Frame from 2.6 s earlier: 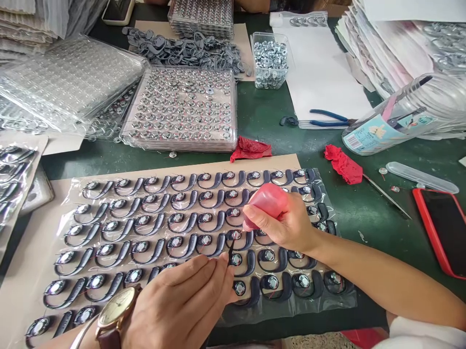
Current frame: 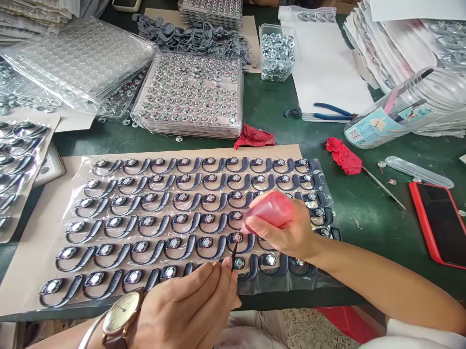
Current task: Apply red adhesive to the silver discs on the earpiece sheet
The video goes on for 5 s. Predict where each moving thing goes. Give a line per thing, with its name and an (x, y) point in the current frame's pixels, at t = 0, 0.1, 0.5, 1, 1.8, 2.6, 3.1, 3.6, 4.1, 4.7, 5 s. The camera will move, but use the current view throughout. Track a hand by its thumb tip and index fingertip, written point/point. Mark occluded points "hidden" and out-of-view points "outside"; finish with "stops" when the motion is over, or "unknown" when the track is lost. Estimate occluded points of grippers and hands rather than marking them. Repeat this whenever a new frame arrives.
red adhesive squeeze bottle: (269, 210) (268, 211) (272, 209) (267, 216) (275, 235) (272, 236) (274, 235) (271, 244) (278, 236) (273, 251) (381, 198)
black tweezers: (234, 255) (234, 255) (233, 256) (227, 256) (235, 288) (235, 286) (234, 287) (228, 289) (227, 287) (202, 301) (191, 312)
left hand: (230, 302)/(236, 285) (229, 300)/(236, 284) (223, 302)/(235, 280) (219, 280)/(233, 269) (227, 338)/(234, 314) (226, 335)/(234, 315) (227, 329)/(235, 312) (219, 321)/(233, 308) (213, 304)/(232, 300) (211, 292)/(229, 292) (208, 297)/(228, 296)
right hand: (246, 223)/(251, 226) (244, 224)/(249, 226) (249, 218)/(251, 228) (244, 231)/(248, 229) (251, 260)/(257, 261) (245, 259)/(256, 255) (252, 254)/(257, 255) (247, 270)/(252, 260) (260, 266)/(263, 260) (248, 286)/(254, 264) (343, 214)/(345, 198)

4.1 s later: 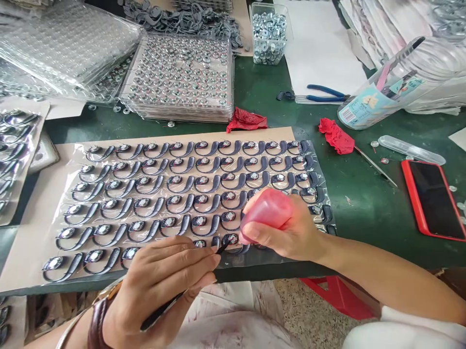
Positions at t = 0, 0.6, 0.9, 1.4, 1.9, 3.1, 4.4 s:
red adhesive squeeze bottle: (267, 211) (262, 225) (367, 172) (369, 167) (371, 164) (371, 164) (327, 166)
black tweezers: (216, 254) (191, 265) (180, 275) (196, 271) (207, 268) (220, 234) (170, 287)
crumpled red cloth: (336, 137) (336, 137) (336, 137) (336, 137) (317, 118) hidden (391, 211)
left hand: (203, 269)/(220, 264) (200, 258)/(217, 257) (197, 263)/(215, 260) unknown
right hand: (245, 231)/(249, 228) (233, 250)/(240, 232) (328, 184)/(330, 170) (322, 151)/(328, 143) (322, 119)/(317, 113) (241, 256)/(237, 262) (334, 177)/(334, 165)

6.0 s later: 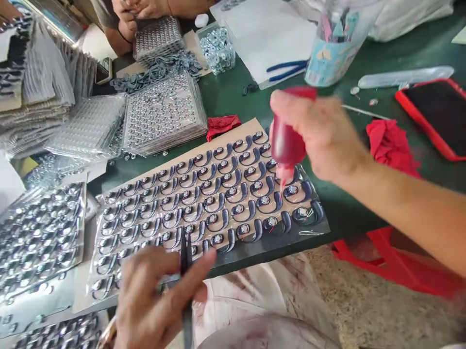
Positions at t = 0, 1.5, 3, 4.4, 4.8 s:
red adhesive squeeze bottle: (290, 131) (228, 196) (240, 190) (223, 172) (228, 167)
black tweezers: (186, 276) (240, 250) (229, 242) (230, 226) (229, 224)
left hand: (194, 272)/(207, 257) (244, 288)/(242, 271) (224, 271)/(229, 262) (226, 256)/(235, 242) (223, 256)/(235, 242)
right hand: (277, 104)/(274, 150) (229, 214)/(241, 213) (234, 206)/(246, 214) (224, 196)/(237, 194) (226, 188)/(234, 191)

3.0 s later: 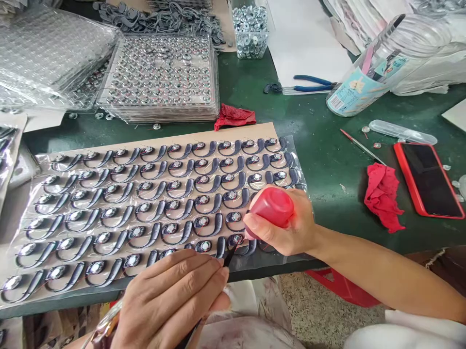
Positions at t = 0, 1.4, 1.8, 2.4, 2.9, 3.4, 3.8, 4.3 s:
red adhesive squeeze bottle: (270, 209) (259, 189) (264, 185) (264, 179) (264, 183) (264, 154) (256, 159) (252, 161)
black tweezers: (228, 259) (229, 237) (229, 236) (228, 233) (224, 226) (214, 219) (222, 207) (225, 205)
left hand: (219, 298)/(225, 285) (222, 277)/(231, 258) (219, 277)/(231, 258) (219, 272)/(230, 255) (212, 250)/(228, 243) (208, 232)/(222, 229) (213, 237)/(225, 225) (222, 232)/(227, 226)
right hand: (244, 219)/(252, 229) (234, 204)/(246, 203) (239, 196)/(245, 199) (241, 186)/(248, 199) (240, 191)/(248, 203) (240, 177)/(247, 180) (234, 173)/(241, 173) (228, 171)/(235, 176)

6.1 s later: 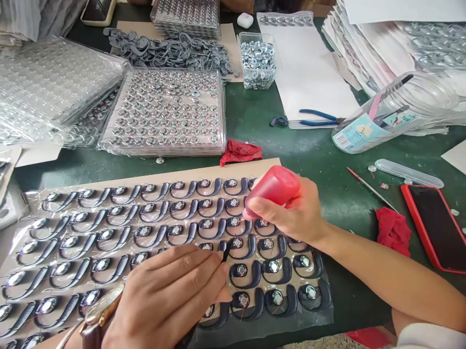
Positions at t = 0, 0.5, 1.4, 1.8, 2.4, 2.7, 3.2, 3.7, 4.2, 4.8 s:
red adhesive squeeze bottle: (272, 189) (259, 195) (264, 186) (265, 187) (267, 173) (260, 168) (257, 170) (258, 168) (264, 167) (265, 168)
black tweezers: (226, 253) (231, 239) (231, 238) (230, 235) (220, 231) (227, 216) (231, 217) (230, 217) (228, 214) (216, 207)
left hand: (211, 288)/(231, 274) (226, 283)/(236, 266) (225, 277)/(234, 265) (226, 273)/(235, 258) (210, 251)/(225, 243) (218, 251)/(232, 234) (223, 260)/(235, 242) (225, 258)/(235, 241) (222, 248)/(234, 235) (208, 218)/(223, 214)
right hand: (248, 206)/(257, 212) (237, 207)/(242, 208) (243, 192)/(251, 203) (245, 192)/(251, 207) (243, 189)/(250, 195) (241, 174)/(244, 187) (238, 175)/(243, 188) (240, 172)/(244, 185) (245, 169)/(250, 185) (243, 173)/(248, 182)

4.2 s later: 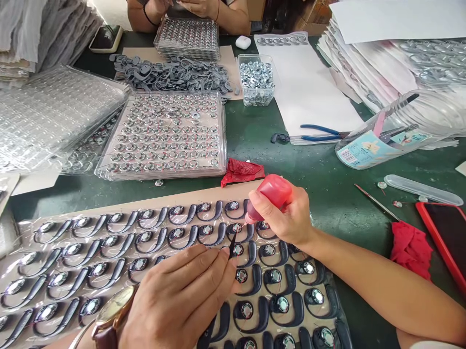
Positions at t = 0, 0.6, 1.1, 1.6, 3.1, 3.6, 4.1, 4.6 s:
red adhesive squeeze bottle: (269, 195) (270, 198) (260, 171) (257, 172) (264, 172) (259, 177) (334, 174) (339, 223)
black tweezers: (232, 247) (218, 242) (224, 216) (230, 218) (225, 214) (211, 216) (184, 246) (140, 317)
left hand: (225, 293)/(238, 274) (209, 256)/(225, 251) (214, 252)/(229, 234) (224, 271)/(236, 245) (221, 244)/(234, 231) (211, 223)/(223, 217) (210, 237)/(220, 230) (178, 291)/(188, 284)
right hand: (248, 197)/(255, 214) (247, 204)/(252, 211) (241, 175)/(244, 186) (240, 174)/(243, 186) (247, 172)/(250, 188) (241, 180)/(244, 191) (338, 159)/(316, 187) (343, 205)/(316, 224)

